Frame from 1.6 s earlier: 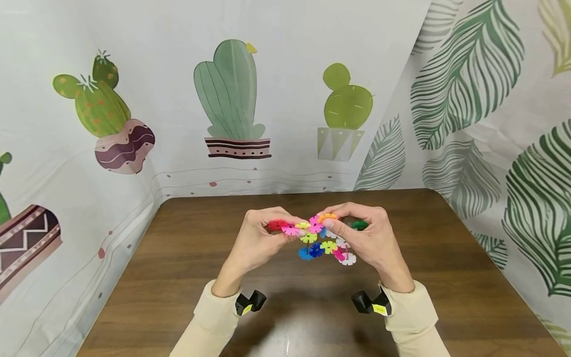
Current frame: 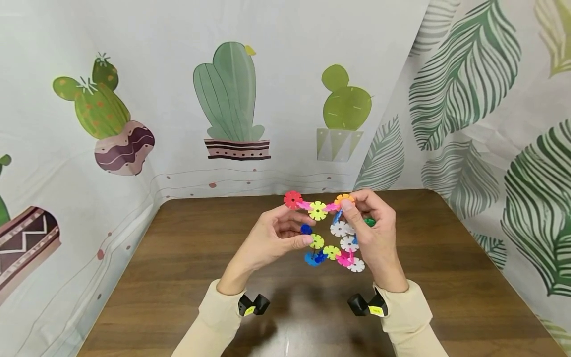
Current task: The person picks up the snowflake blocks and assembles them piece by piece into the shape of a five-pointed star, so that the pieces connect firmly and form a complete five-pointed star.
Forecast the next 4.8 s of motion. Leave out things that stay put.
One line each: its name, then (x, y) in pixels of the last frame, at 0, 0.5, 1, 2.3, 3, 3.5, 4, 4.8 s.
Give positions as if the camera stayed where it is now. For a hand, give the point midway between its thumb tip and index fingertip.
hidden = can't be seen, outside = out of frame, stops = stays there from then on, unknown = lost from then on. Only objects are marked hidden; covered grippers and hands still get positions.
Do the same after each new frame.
right hand: (344, 204) (349, 202) (350, 203) (360, 202) (358, 203) (350, 205) stops

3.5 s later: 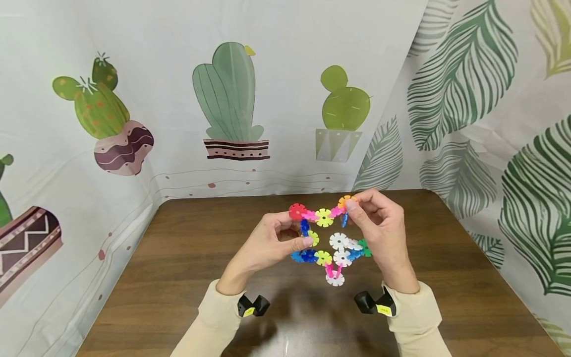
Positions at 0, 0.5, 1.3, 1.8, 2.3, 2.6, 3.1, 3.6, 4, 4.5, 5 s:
multicolored snowflake block star assembly: (327, 239) (327, 239) (326, 237) (324, 224) (322, 218) (325, 220) (321, 224) (317, 230) (315, 231) stops
left hand: (315, 235) (315, 222) (311, 217) (302, 208) (298, 205) (303, 214) (312, 206) (310, 210) (299, 206) stops
right hand: (349, 205) (347, 209) (346, 208) (350, 204) (347, 210) (350, 209) (346, 212) (341, 215) (339, 218) (335, 220) (333, 217)

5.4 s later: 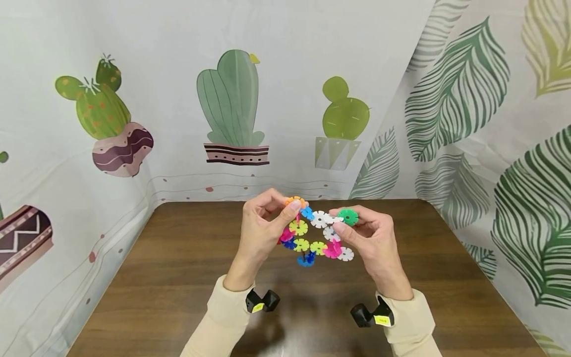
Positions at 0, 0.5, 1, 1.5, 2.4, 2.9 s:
multicolored snowflake block star assembly: (314, 234) (318, 232) (324, 232) (325, 226) (307, 242) (304, 258)
left hand: (297, 208) (300, 207) (309, 211) (305, 199) (279, 227) (278, 248)
right hand: (334, 221) (332, 218) (338, 215) (340, 211) (338, 228) (330, 241)

